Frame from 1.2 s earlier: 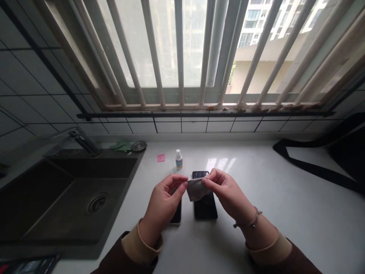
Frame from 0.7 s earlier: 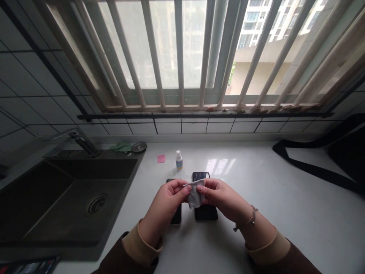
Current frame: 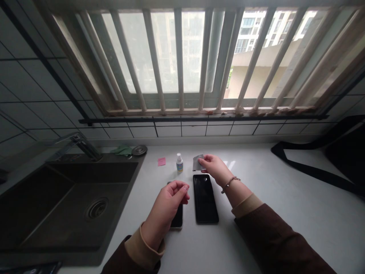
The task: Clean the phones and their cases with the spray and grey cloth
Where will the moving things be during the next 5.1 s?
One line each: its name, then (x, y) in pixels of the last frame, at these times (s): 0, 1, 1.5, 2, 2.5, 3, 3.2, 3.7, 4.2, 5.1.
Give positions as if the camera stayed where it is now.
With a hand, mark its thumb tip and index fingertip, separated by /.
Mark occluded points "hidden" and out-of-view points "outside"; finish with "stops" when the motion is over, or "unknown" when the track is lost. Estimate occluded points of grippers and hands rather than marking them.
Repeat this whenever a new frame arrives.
pale pink phone: (177, 216) (177, 216) (177, 216) (177, 216) (177, 216) (177, 216) (177, 216) (177, 216) (172, 212) (176, 206)
right hand: (197, 160)/(198, 162) (194, 187)/(200, 179) (198, 182)/(205, 177) (205, 175)/(207, 184) (192, 194)/(191, 179) (193, 193)/(192, 179) (193, 194)/(193, 179) (185, 199)/(188, 169) (177, 235)/(168, 194) (193, 185)/(188, 177)

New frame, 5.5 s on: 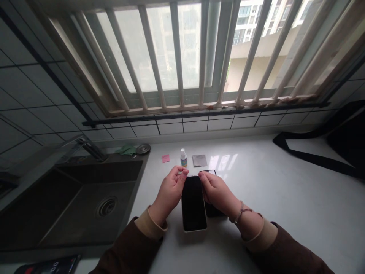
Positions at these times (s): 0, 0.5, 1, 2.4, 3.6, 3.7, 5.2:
pale pink phone: (193, 203) (193, 196) (193, 197) (195, 198) (190, 186) (191, 182) (183, 186)
clear phone case: (193, 203) (193, 196) (193, 197) (195, 198) (190, 186) (191, 182) (183, 185)
left hand: (186, 172)/(189, 176) (190, 175)/(192, 186) (191, 176)/(191, 189) (192, 178)/(194, 188) (178, 169)/(187, 173) (177, 168)/(185, 171) (173, 164)/(179, 171)
right hand: (198, 173)/(201, 187) (204, 167)/(203, 183) (205, 167)/(204, 184) (205, 167)/(204, 183) (203, 169)/(198, 187) (199, 171)/(195, 183) (196, 184)/(194, 188)

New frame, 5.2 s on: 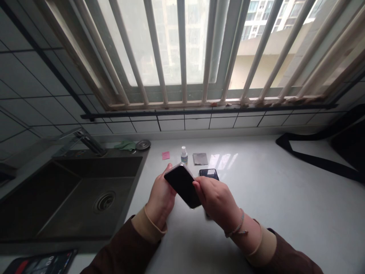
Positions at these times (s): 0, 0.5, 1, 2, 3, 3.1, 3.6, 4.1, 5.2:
pale pink phone: (184, 185) (195, 185) (200, 177) (203, 181) (205, 187) (204, 187) (205, 188) (204, 191) (188, 200)
clear phone case: (184, 183) (188, 187) (192, 181) (188, 172) (158, 197) (159, 198) (159, 198) (156, 200) (156, 200)
left hand: (174, 161)/(179, 169) (182, 175)/(196, 165) (200, 187)/(194, 163) (196, 182)/(186, 158) (157, 184)/(155, 186) (157, 186)/(154, 185) (154, 188)/(153, 188) (187, 193)/(185, 178) (179, 198)/(189, 201)
right hand: (197, 183)/(195, 187) (202, 175)/(197, 186) (204, 179)/(200, 161) (209, 178)/(211, 159) (214, 171)/(213, 158) (212, 171)/(212, 158) (211, 172)/(211, 159) (212, 168)/(208, 160) (183, 225)/(184, 215)

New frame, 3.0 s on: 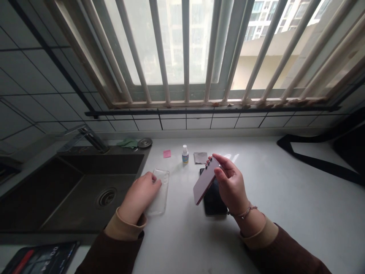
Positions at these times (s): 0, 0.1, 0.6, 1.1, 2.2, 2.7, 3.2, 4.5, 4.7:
pale pink phone: (205, 181) (205, 181) (205, 182) (203, 185) (186, 192) (185, 190) (182, 191) (183, 194) (182, 177)
left hand: (158, 181)/(156, 182) (158, 183)/(155, 182) (155, 185)/(154, 185) (187, 189)/(186, 175) (179, 195)/(189, 197) (180, 200)/(190, 202) (173, 211)/(185, 207) unknown
right hand: (214, 168)/(214, 156) (213, 169)/(213, 157) (211, 169)/(211, 158) (212, 166)/(209, 158) (183, 220)/(184, 210) (183, 211)/(185, 211) (181, 218)/(181, 209) (185, 222)/(176, 175) (187, 201)/(185, 166)

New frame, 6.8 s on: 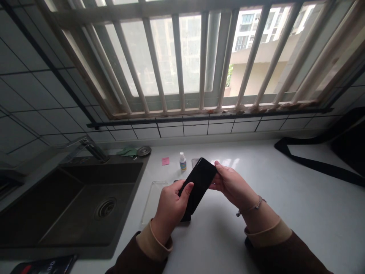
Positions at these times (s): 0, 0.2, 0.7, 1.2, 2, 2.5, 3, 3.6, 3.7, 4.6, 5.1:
dark phone: (197, 186) (198, 187) (216, 201) (202, 192) (206, 193) (191, 183) (196, 174) (196, 179) (196, 179) (211, 183) (212, 171)
black translucent phone case: (197, 186) (198, 187) (215, 200) (202, 192) (206, 193) (191, 183) (196, 174) (193, 181) (193, 180) (179, 188) (203, 206)
left hand: (193, 185)/(193, 189) (193, 187)/(193, 190) (200, 193)/(197, 206) (197, 189)/(196, 196) (200, 197)/(198, 199) (186, 180)/(187, 193) (191, 189)/(193, 181) (199, 189)/(193, 174) (198, 189)/(192, 173) (177, 178)/(186, 172) (203, 194)/(215, 195)
right hand: (213, 162)/(203, 169) (213, 163)/(203, 170) (206, 167)/(202, 178) (214, 162)/(212, 177) (211, 163)/(214, 176) (214, 161)/(210, 162) (206, 166)/(201, 164) (206, 172)/(201, 164) (205, 171)/(201, 163) (223, 159)/(214, 161) (206, 169)/(209, 174)

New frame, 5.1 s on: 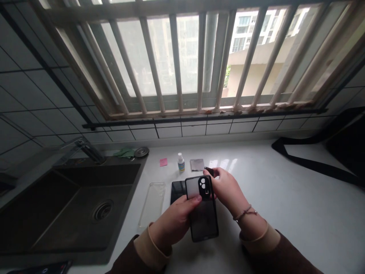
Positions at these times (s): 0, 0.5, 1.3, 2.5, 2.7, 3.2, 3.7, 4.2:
dark phone: (210, 173) (206, 187) (174, 175) (184, 177) (192, 178) (220, 174) (226, 184) (226, 184)
black translucent phone case: (202, 209) (192, 198) (211, 179) (207, 198) stops
left hand: (202, 196)/(213, 196) (189, 182)/(197, 180) (169, 174)/(168, 169) (181, 180)/(185, 173) (194, 190)/(197, 178) (200, 195)/(203, 188) (196, 190)/(199, 186) (195, 190)/(199, 186)
right hand: (204, 170)/(208, 175) (205, 169)/(206, 169) (218, 172)/(220, 180) (192, 190)/(197, 164) (189, 195)/(196, 165) (214, 178)/(224, 171) (221, 186)/(231, 182) (221, 187)/(234, 182)

